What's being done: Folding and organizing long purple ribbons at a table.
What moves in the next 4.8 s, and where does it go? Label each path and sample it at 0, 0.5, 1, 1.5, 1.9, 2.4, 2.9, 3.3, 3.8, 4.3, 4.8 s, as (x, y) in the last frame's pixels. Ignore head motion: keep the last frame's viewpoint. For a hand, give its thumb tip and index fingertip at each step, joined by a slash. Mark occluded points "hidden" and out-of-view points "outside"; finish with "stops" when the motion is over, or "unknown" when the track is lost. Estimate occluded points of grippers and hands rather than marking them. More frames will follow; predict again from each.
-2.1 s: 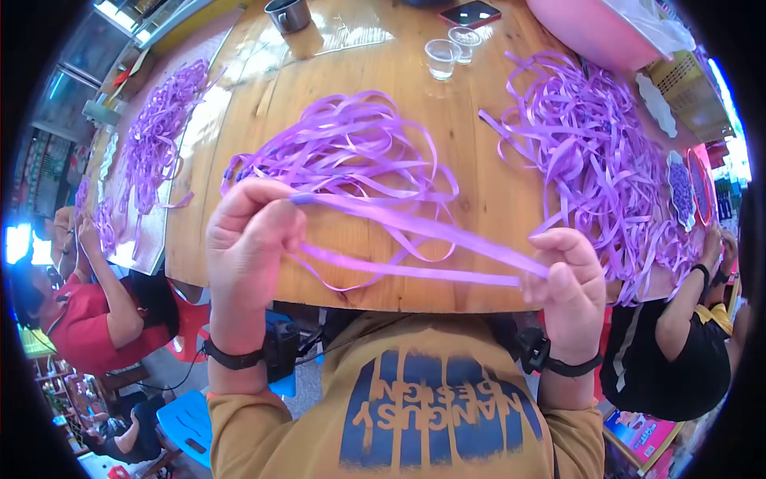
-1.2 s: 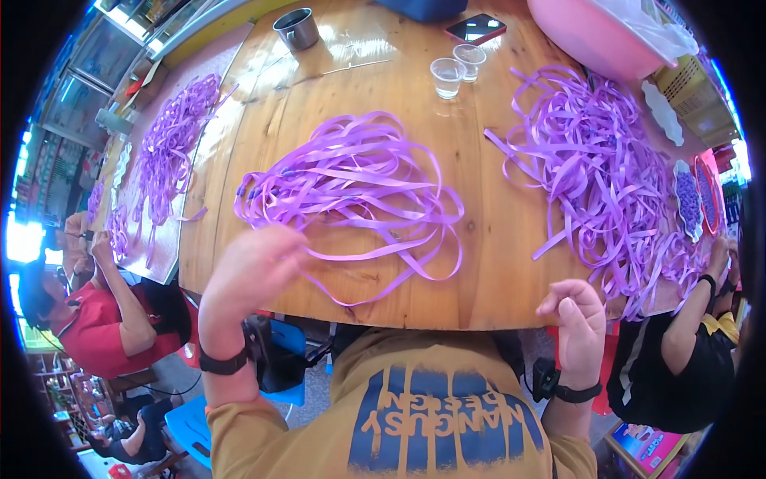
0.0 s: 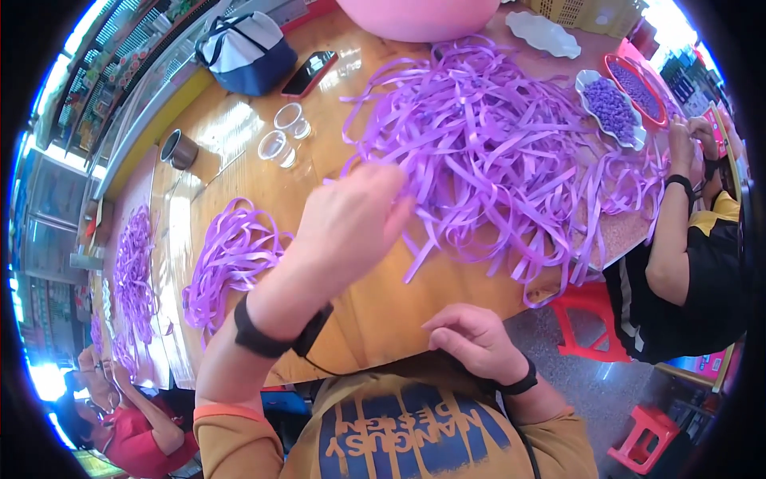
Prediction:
purple ribbon lanyard: hidden (401, 157) (407, 382) (294, 332) (296, 343) (307, 320) (349, 349) (298, 329) (297, 368) (346, 307) (376, 292)
left hand: (405, 210)/(401, 194) (385, 174)/(386, 169) (359, 401)/(382, 391) (185, 341)/(197, 346) (191, 343)/(199, 345) (218, 325)/(210, 308) (296, 362)/(302, 360) (224, 357)/(229, 359) (283, 371)/(286, 373) (269, 222)/(274, 221) (286, 155)/(277, 143)
right hand: (436, 334)/(428, 330) (434, 339)/(425, 334) (416, 366)/(405, 336) (425, 328)/(417, 301) (422, 333)/(413, 283) (421, 357)/(433, 338) (461, 338)/(470, 323) (524, 229)/(522, 203) (302, 376)/(277, 349) (349, 340)/(342, 327) (388, 330)/(389, 323)

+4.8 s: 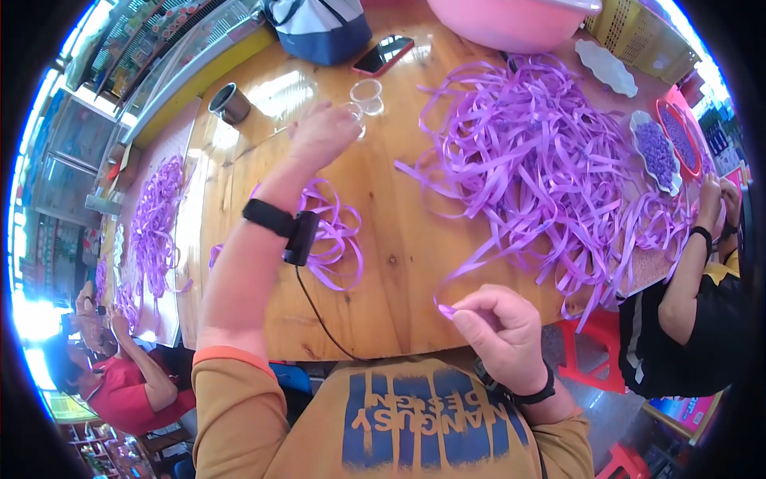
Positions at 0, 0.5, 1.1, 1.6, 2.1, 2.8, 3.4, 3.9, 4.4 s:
purple ribbon lanyard: (449, 279) (412, 289) (395, 298) (413, 308) (414, 305) (422, 307) (415, 312) (419, 311) (412, 308)
left hand: (355, 129)/(345, 115) (390, 325)/(392, 312) (351, 349)/(354, 351) (351, 338)/(351, 334) (365, 362)/(365, 360) (373, 363)/(374, 350) (372, 367)/(377, 355) (373, 360)/(375, 355) (352, 355)/(354, 352)
right hand: (455, 317)/(456, 310) (415, 327)/(416, 322) (378, 344)/(378, 338) (376, 349)/(369, 341) (385, 357)/(371, 348) (396, 355)/(375, 351) (396, 355)/(383, 354) (395, 357)/(385, 353) (388, 361)/(387, 356)

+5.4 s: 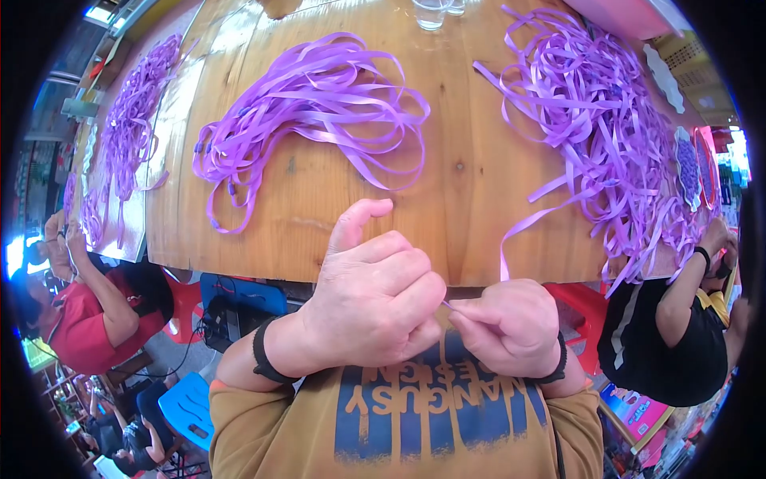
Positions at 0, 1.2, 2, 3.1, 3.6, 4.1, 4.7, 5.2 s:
purple ribbon lanyard: (504, 242) (475, 264) (490, 235) (437, 257) (457, 252) (462, 249) (493, 247) (487, 249)
left hand: (414, 296)/(422, 294) (312, 290)/(323, 266) (284, 276)/(285, 271) (327, 313)/(322, 276) (341, 312)/(328, 301) (369, 279)/(364, 274) (383, 312)/(387, 307) (398, 320)/(401, 314)
right hand: (454, 315)/(456, 312) (722, 211)/(715, 209) (715, 185)/(717, 179) (373, 303)/(368, 295) (381, 301)/(377, 290) (388, 292)/(385, 282) (402, 308)/(400, 299) (417, 322)/(421, 315)

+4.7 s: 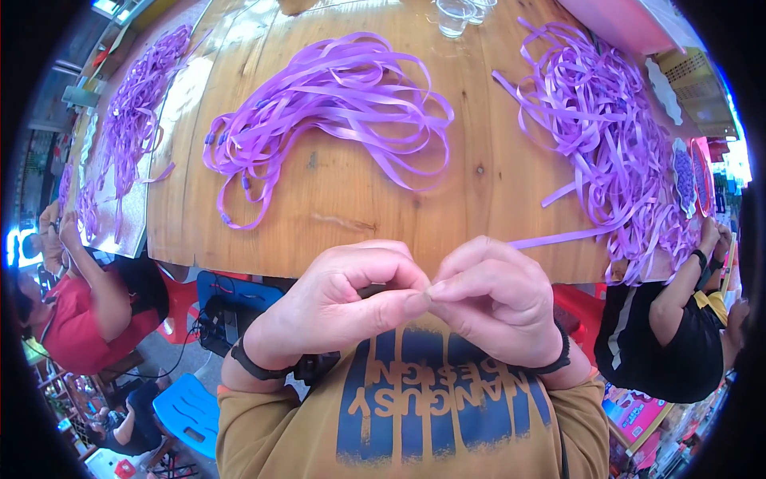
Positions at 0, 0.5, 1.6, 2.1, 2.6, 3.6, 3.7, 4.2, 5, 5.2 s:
purple ribbon lanyard: (523, 244) (514, 247) (502, 247) (504, 252) (502, 259) (517, 260) (466, 268) (500, 284) (416, 231) (396, 236)
left hand: (418, 307)/(419, 303) (428, 317)/(429, 310) (443, 302)/(454, 296) (462, 291)/(467, 283) (428, 291)/(436, 284) (383, 293)/(383, 282) (299, 247)/(304, 233) (467, 300)/(491, 261) (192, 229)/(206, 227) (139, 248)/(149, 240)
right hand: (434, 304)/(437, 294) (446, 318)/(454, 310) (467, 299)/(471, 293) (482, 289)/(486, 285) (464, 301)/(473, 291) (455, 320)/(459, 304) (493, 292)/(493, 264) (517, 290)/(511, 281) (673, 235)/(658, 232) (688, 241)/(680, 230)

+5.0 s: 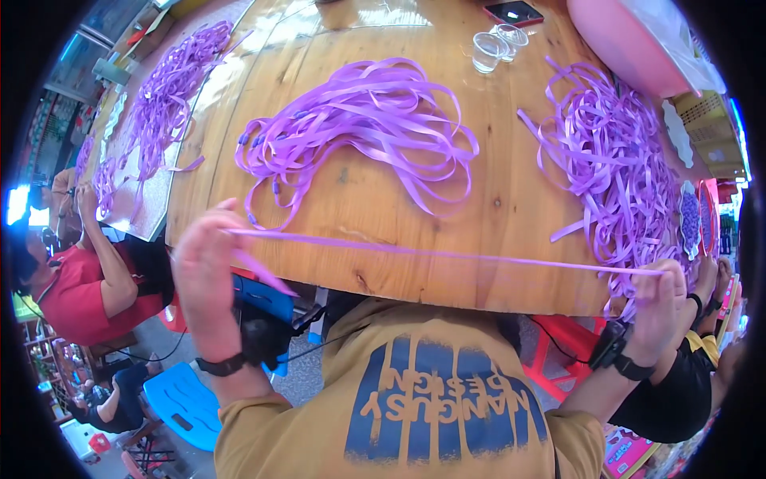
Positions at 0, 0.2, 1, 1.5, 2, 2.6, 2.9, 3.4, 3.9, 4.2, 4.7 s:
purple ribbon lanyard: (437, 254) (419, 257) (439, 289) (446, 266) (487, 271) (475, 268) (469, 268) (453, 268) (449, 267) (445, 268) (465, 267)
left hand: (223, 225)/(236, 225) (160, 234)/(171, 228) (163, 247)/(163, 249) (192, 218)/(195, 215) (442, 312)/(461, 298) (466, 326)/(482, 308) (465, 314)/(469, 306) (457, 341)/(472, 328) (460, 334)/(475, 324) (461, 332)/(481, 324) (463, 339)/(485, 309)
right hand: (670, 275)/(657, 272) (686, 280)/(679, 270) (683, 277)/(674, 291) (682, 274)/(672, 267) (524, 323)/(506, 313) (491, 327)/(481, 323) (483, 323)/(483, 322) (476, 340)/(485, 343) (475, 333)/(481, 334) (481, 332)/(481, 332) (500, 323)/(491, 334)

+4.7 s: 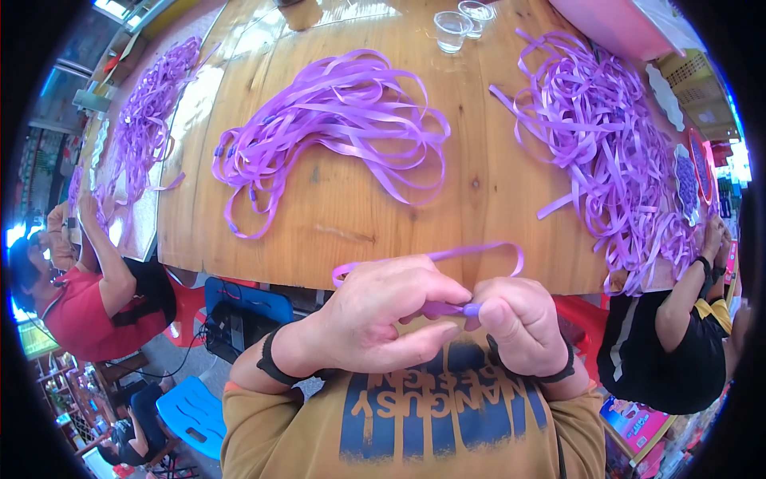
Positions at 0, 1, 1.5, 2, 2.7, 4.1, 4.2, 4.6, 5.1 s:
purple ribbon lanyard: (440, 255) (445, 144) hidden hidden hidden hidden hidden hidden hidden
purple ribbon lanyard: hidden hidden hidden (610, 129) (519, 280) (423, 291) (418, 281) (420, 280) (467, 280)
left hand: (446, 330)/(464, 297) (410, 179)/(420, 168) (600, 143)/(593, 123) (609, 121)/(601, 123) (475, 301)/(472, 294) (282, 362)/(288, 343) (265, 341)/(271, 329) (299, 302)/(298, 299) (396, 271)/(396, 261)
right hand: (481, 310)/(476, 322) (539, 270)/(535, 262) (529, 285)/(520, 279) (529, 291)/(518, 288) (553, 291)/(552, 271) (522, 242)/(513, 234) (542, 222)/(533, 224) (650, 123)/(667, 99) (510, 271)/(490, 270)

